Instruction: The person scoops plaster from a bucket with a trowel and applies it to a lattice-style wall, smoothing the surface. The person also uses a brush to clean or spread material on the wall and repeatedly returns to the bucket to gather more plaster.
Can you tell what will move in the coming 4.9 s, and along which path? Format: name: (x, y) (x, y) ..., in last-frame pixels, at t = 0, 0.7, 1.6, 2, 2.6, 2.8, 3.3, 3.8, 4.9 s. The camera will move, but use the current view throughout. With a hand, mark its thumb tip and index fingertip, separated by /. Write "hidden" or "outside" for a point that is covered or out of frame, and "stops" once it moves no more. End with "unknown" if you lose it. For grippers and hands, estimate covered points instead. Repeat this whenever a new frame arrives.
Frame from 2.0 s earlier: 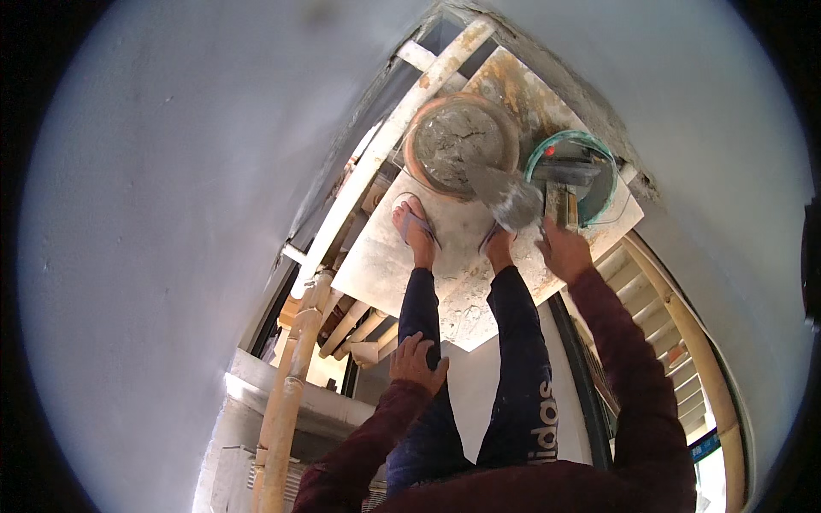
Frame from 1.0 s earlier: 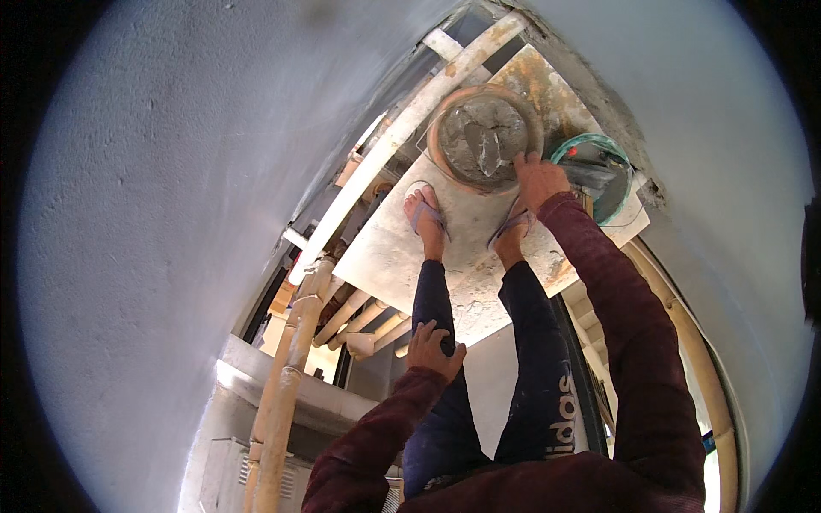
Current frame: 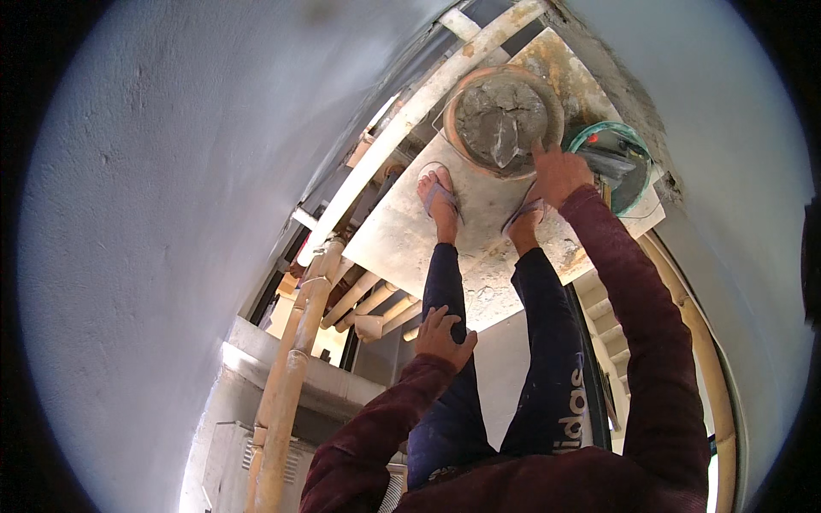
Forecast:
pointed metal trowel with wooden handle: (508, 145) (516, 143) (499, 169) (492, 168) (543, 191) (636, 232) hidden hidden hidden
left hand: (471, 337)/(456, 322) (472, 337)/(457, 321) (464, 337)/(450, 319) (464, 338)/(450, 321) (460, 313)/(451, 299) (442, 294)/(411, 276) unknown
right hand: (542, 170)/(540, 148) (522, 163)/(531, 156) (534, 191)/(526, 163) (535, 195)/(525, 168) (566, 222)/(573, 197) (637, 274)/(653, 249) unknown

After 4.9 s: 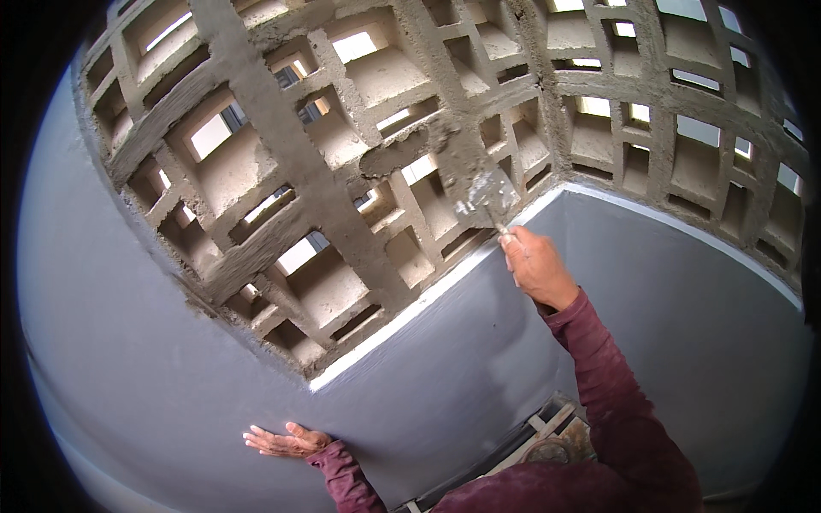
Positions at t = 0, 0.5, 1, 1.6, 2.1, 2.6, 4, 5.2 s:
pointed metal trowel with wooden handle: (484, 192) (489, 197) (465, 220) (405, 252) (389, 274) (475, 191) (403, 269) (557, 472)
right hand: (503, 239)/(513, 252) (512, 239)/(509, 254) (500, 257)/(482, 276) (449, 284)/(438, 305) (443, 303)/(443, 321) (502, 234)/(502, 248) (454, 297)/(442, 318) (540, 500)/(528, 508)

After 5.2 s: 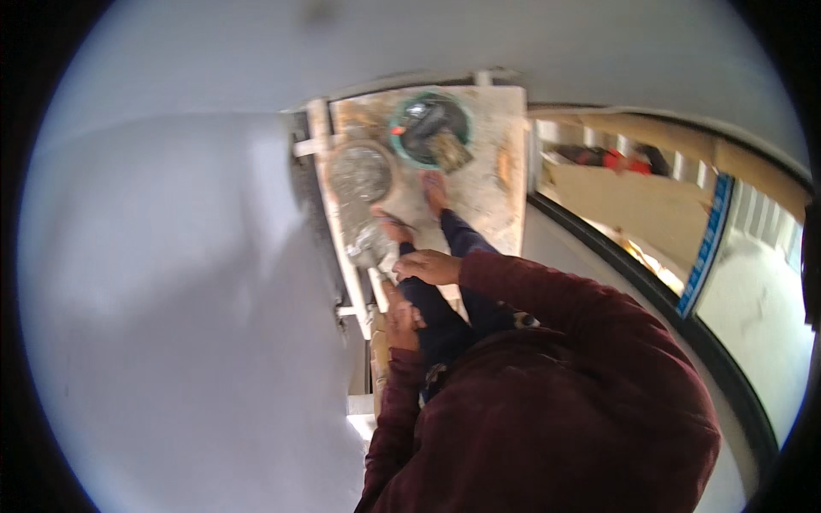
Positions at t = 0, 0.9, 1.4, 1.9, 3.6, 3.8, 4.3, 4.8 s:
pointed metal trowel with wooden handle: (369, 244) (361, 229) (359, 216) (351, 202) (354, 427) (354, 427) hidden hidden
paintbrush with red-tipped handle: (403, 127) (396, 116) (386, 112) (393, 125) hidden hidden hidden hidden
left hand: (404, 303)/(408, 305) (398, 282)/(401, 289) (389, 262)/(395, 267) (366, 238)/(378, 241) outside outside outside unknown
right hand: (398, 265)/(401, 275) (408, 133)/(409, 126) (430, 128)/(429, 123) (440, 142)/(437, 137) unknown

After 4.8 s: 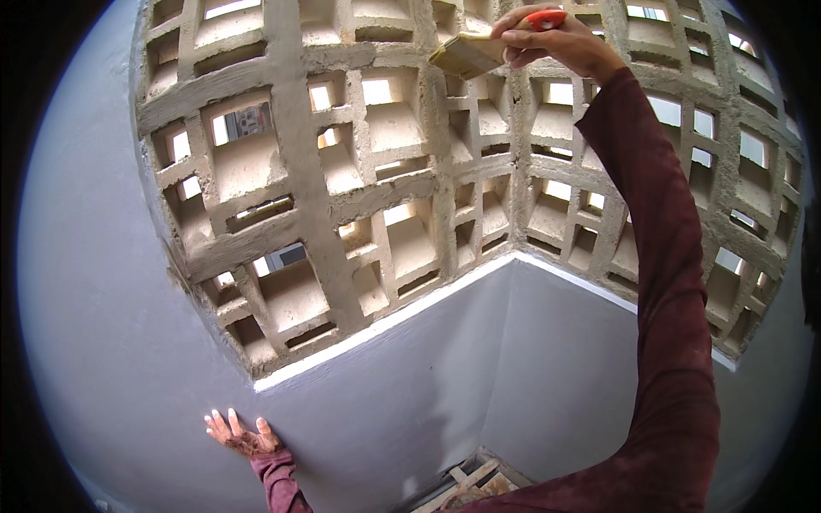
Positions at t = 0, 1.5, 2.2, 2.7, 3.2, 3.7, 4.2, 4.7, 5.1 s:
paintbrush with red-tipped handle: (490, 46) (476, 196) (468, 185) (505, 183) (504, 197) (440, 216) (353, 257) (397, 222) (481, 203)
right hand: (507, 37)/(496, 36) (492, 194)/(487, 192) (502, 185)/(485, 176) (532, 189)/(520, 180) (509, 205)/(501, 198) (435, 250)/(429, 236) (369, 277)/(357, 270) (419, 238)/(405, 226) (497, 212)/(489, 205)

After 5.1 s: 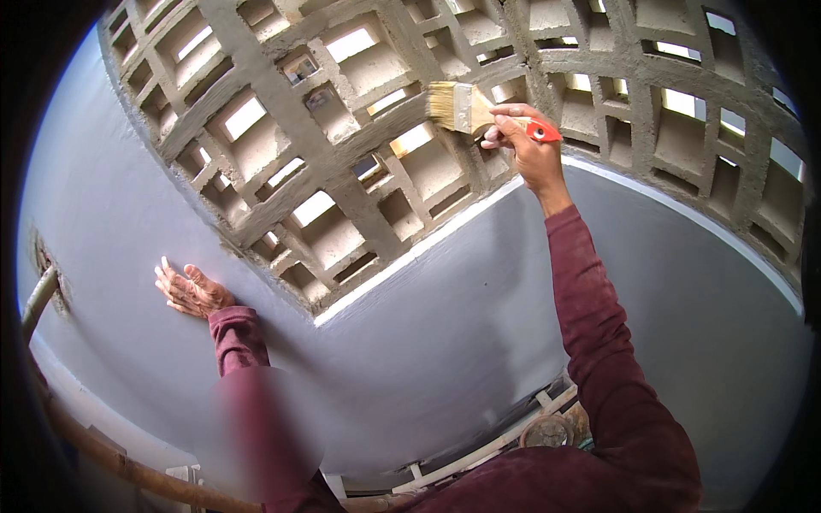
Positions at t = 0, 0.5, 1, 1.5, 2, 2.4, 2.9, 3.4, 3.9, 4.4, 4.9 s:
paintbrush with red-tipped handle: (482, 113) (448, 127) (439, 138) (448, 133) (415, 161) (401, 175) (417, 206) (375, 148) (358, 195) (331, 179) (269, 84)
left hand: (188, 266)/(162, 260) (189, 266)/(162, 263) (188, 269)/(163, 263) (188, 270)/(162, 263) (192, 262)/(165, 257) (191, 267)/(164, 259) (191, 269)/(164, 262) (201, 262)/(170, 257) (210, 257)/(177, 250) (213, 262)/(182, 252) (219, 262)/(192, 250)
right hand: (500, 119)/(493, 114) (464, 135)/(454, 128) (463, 150)/(450, 143) (448, 165)/(439, 152) (409, 201)/(400, 189) (414, 221)/(411, 216) (441, 242)/(432, 239) (396, 180)/(371, 177) (389, 238)/(374, 232) (374, 218)/(338, 205) (253, 60)/(263, 60)

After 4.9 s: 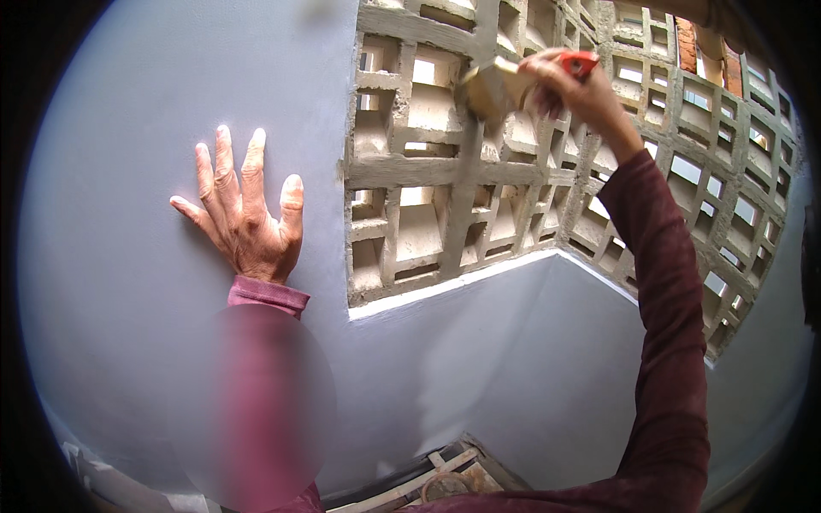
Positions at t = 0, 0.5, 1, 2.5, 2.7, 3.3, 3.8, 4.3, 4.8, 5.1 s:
paintbrush with red-tipped handle: (513, 85) (550, 95) (569, 80) (539, 44) (461, 8) (444, 110) (429, 197) (454, 206) (498, 195) (576, 197)
left hand: (291, 180)/(264, 138) (291, 187)/(260, 138) (270, 182)/(246, 137) (277, 184)/(238, 139) (289, 184)/(255, 139) (297, 184)/(265, 135) (294, 180)/(263, 134) (284, 183)/(252, 135) (285, 183)/(252, 134) unknown
right hand: (535, 65)/(525, 68) (580, 104)/(562, 95) (598, 89)/(582, 79) (564, 44)/(548, 35) (491, 5)/(474, 7) (453, 5)/(445, 7) (445, 202)/(434, 196) (487, 221)/(478, 209) (520, 200)/(507, 191) (586, 201)/(577, 194)

